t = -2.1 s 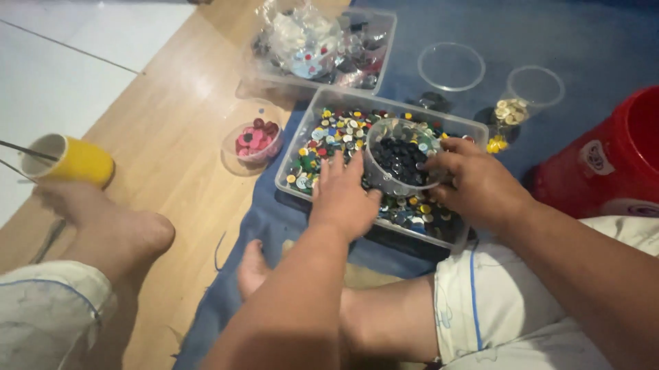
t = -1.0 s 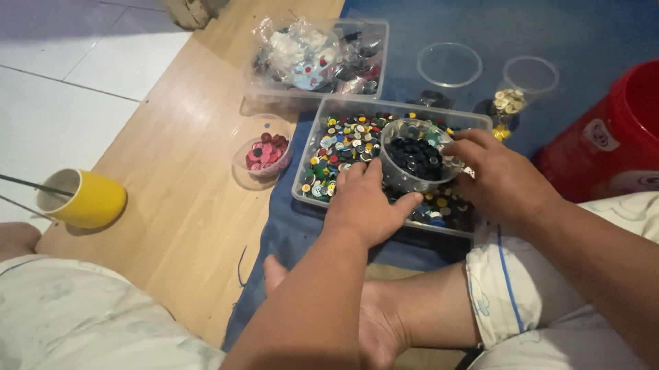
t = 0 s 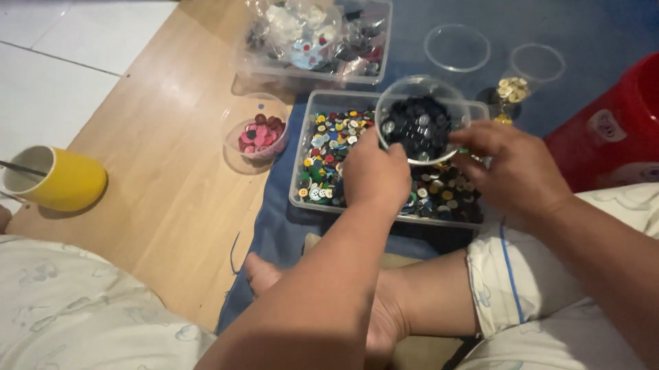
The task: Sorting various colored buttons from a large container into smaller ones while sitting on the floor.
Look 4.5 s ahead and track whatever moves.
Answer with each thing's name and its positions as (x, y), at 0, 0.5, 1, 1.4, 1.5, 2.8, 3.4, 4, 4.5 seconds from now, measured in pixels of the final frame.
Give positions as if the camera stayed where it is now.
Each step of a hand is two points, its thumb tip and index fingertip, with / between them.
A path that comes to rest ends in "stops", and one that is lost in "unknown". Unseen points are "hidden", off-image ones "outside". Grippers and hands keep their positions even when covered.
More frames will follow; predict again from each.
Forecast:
clear round tub of black buttons: (422, 121) (436, 128) (529, 129) (522, 135) (508, 138) stops
left hand: (392, 148)/(390, 136) (409, 154)/(402, 136) (384, 193)/(382, 177) (385, 199)/(383, 182) (386, 201)/(383, 183) (373, 207)/(381, 190) stops
right hand: (468, 163)/(458, 135) (494, 138)/(492, 122) (544, 163)/(564, 161) (548, 147)/(559, 133) (522, 147)/(521, 137) (440, 222)/(433, 214) (496, 150)/(487, 135) (459, 136)/(447, 121) (412, 141)/(400, 126)

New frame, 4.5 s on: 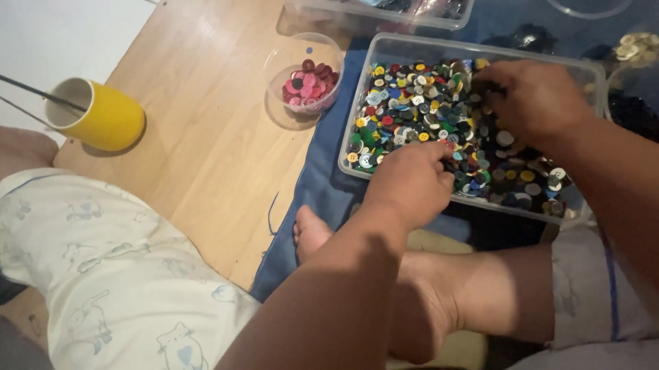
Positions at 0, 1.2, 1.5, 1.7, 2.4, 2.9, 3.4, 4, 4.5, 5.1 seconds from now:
left hand: (439, 178)/(449, 156) (450, 186)/(452, 163) (450, 186)/(454, 165) (449, 187)/(449, 167) (455, 192)/(450, 163) (452, 196)/(448, 165) (452, 195)/(448, 165) (435, 143)/(439, 137) (407, 125)/(402, 129) (471, 139)/(466, 140)
right hand: (493, 102)/(481, 81) (568, 114)/(559, 96) (531, 144)/(513, 121) (476, 175)/(451, 146) (517, 103)/(505, 93) (494, 107)/(488, 99) (545, 100)/(536, 110) (633, 93)/(632, 80) (546, 118)/(538, 101) (574, 117)/(565, 101)

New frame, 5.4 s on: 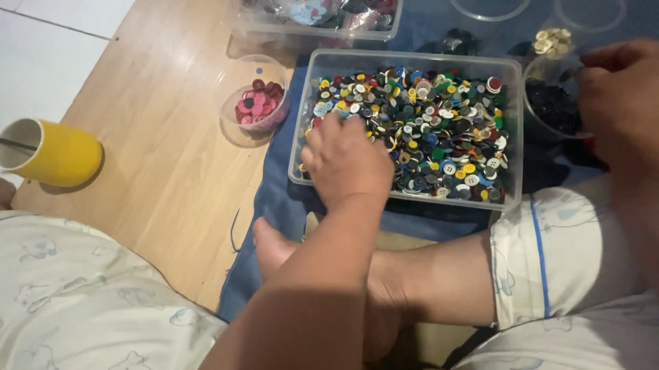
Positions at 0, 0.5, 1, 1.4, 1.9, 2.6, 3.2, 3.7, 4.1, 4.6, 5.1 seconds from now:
small bunch of dark buttons: hidden hidden hidden hidden hidden (414, 117) (454, 96) (443, 109) (427, 119) (422, 129) (425, 129)
left hand: (375, 147)/(354, 134) (404, 123)/(399, 98) (363, 145)/(364, 128) (365, 145)/(368, 127) (353, 114)/(357, 116) (409, 121)/(417, 113) (419, 101)/(437, 107) (427, 111)/(437, 110) (424, 133)/(428, 125) (416, 140)/(422, 128) (423, 143)/(421, 136)
right hand: (585, 69)/(585, 56) (457, 137)/(443, 118) (432, 159)/(422, 158) (422, 145)/(399, 111) (413, 139)/(409, 117) (435, 122)/(429, 111) (468, 92)/(462, 84) (456, 109)/(443, 100) (439, 119)/(432, 115) (430, 134)/(430, 124) (425, 126)/(429, 129)

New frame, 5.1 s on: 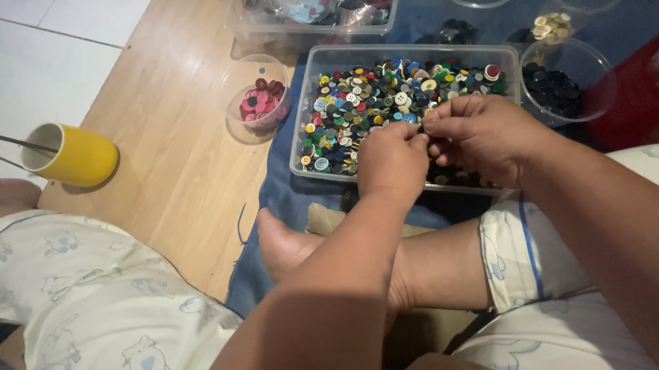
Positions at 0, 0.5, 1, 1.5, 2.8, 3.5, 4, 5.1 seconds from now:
nearly empty clear round tub: (303, 9) (303, 9) (303, 9) (303, 9) (395, 13) (421, 94) (264, 148) (345, 143)
small bunch of dark buttons: (423, 126) hidden hidden hidden hidden (432, 116) (273, 158) (346, 157)
left hand: (421, 140)/(420, 133) (426, 132)/(425, 134) (371, 73)/(358, 57) (339, 50)/(319, 32) (392, 60)/(391, 66) (411, 176)/(407, 162) (310, 227)/(288, 199) (367, 243)/(359, 211)
right hand: (423, 123)/(427, 126) (437, 114)/(436, 116) (434, 116)/(429, 108) (439, 119)/(429, 115) (473, 99)/(467, 82) (524, 24)/(485, 7) (495, 125)/(487, 109) (453, 135)/(456, 127)

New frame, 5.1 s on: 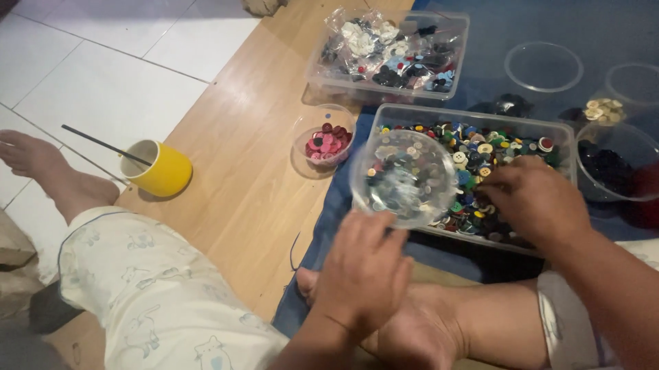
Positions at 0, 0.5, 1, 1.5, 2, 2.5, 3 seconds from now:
nearly empty clear round tub: (403, 179) (471, 194) (411, 176) stops
small bunch of dark buttons: (404, 190) (459, 188) (406, 181) stops
left hand: (416, 262)/(412, 234) (447, 266)/(449, 240) (416, 256)/(412, 225) (466, 276)/(462, 268) (476, 279)/(473, 239) stops
right hand: (492, 190)/(494, 184) (528, 170)/(524, 160) (526, 188)/(528, 179) (509, 207)/(504, 207) (491, 231)/(480, 217) (482, 226)/(483, 222) (519, 179)/(518, 183)

